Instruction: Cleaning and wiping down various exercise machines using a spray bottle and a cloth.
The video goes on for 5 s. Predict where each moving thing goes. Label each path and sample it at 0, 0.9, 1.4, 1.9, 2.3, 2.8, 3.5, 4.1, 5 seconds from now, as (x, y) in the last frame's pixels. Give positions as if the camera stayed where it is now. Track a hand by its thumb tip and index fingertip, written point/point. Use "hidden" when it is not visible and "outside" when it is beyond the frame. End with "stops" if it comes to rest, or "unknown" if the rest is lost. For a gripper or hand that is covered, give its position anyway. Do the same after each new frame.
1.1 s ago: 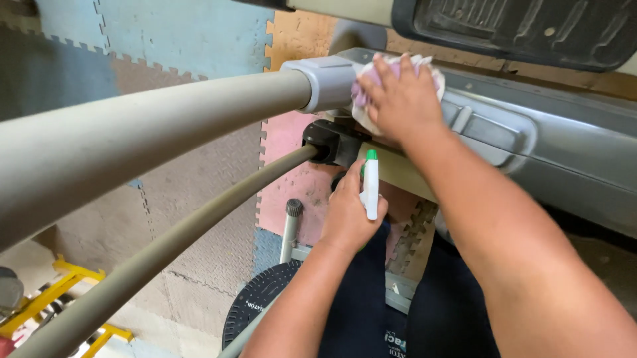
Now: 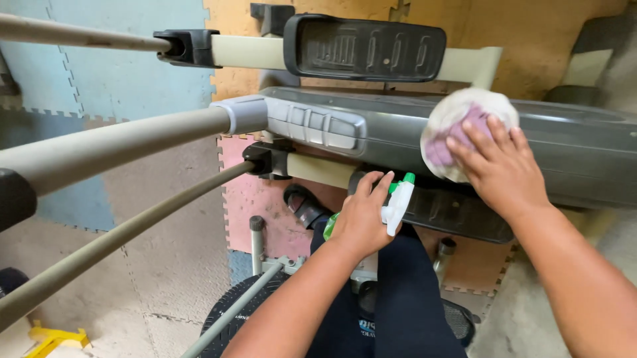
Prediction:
green spray bottle with white trigger head: (378, 214) (364, 290) outside outside outside outside outside outside outside
beige cleaning cloth: (468, 131) (412, 198) (329, 312) outside outside outside hidden hidden outside
left hand: (396, 217)/(389, 174) (389, 299)/(382, 241) outside outside outside outside outside outside outside
right hand: (462, 165)/(451, 142) (435, 193)/(416, 185) (365, 316)/(319, 283) outside outside unknown

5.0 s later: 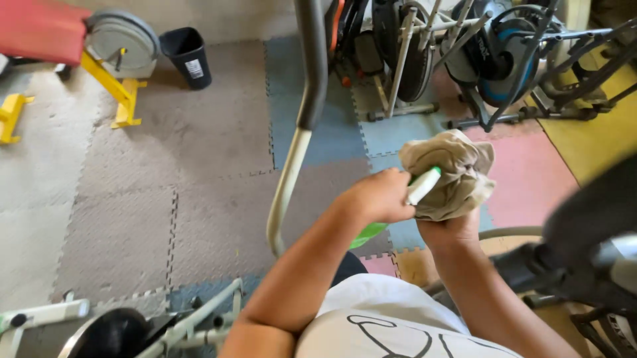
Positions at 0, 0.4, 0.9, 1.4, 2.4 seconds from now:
green spray bottle with white trigger head: (393, 211) (412, 158) (449, 135) (439, 138) (470, 155)
beige cleaning cloth: (448, 175) (472, 133) (517, 102) (510, 118) (516, 175)
left hand: (410, 211)/(403, 195) (436, 164)/(439, 163) (468, 138)/(468, 140) (453, 153)/(454, 157) (478, 163)/(477, 169)
right hand: (469, 163)/(444, 147) (490, 122)/(477, 110) (542, 95)/(527, 82) (532, 100)/(519, 90) (527, 175)/(523, 168)

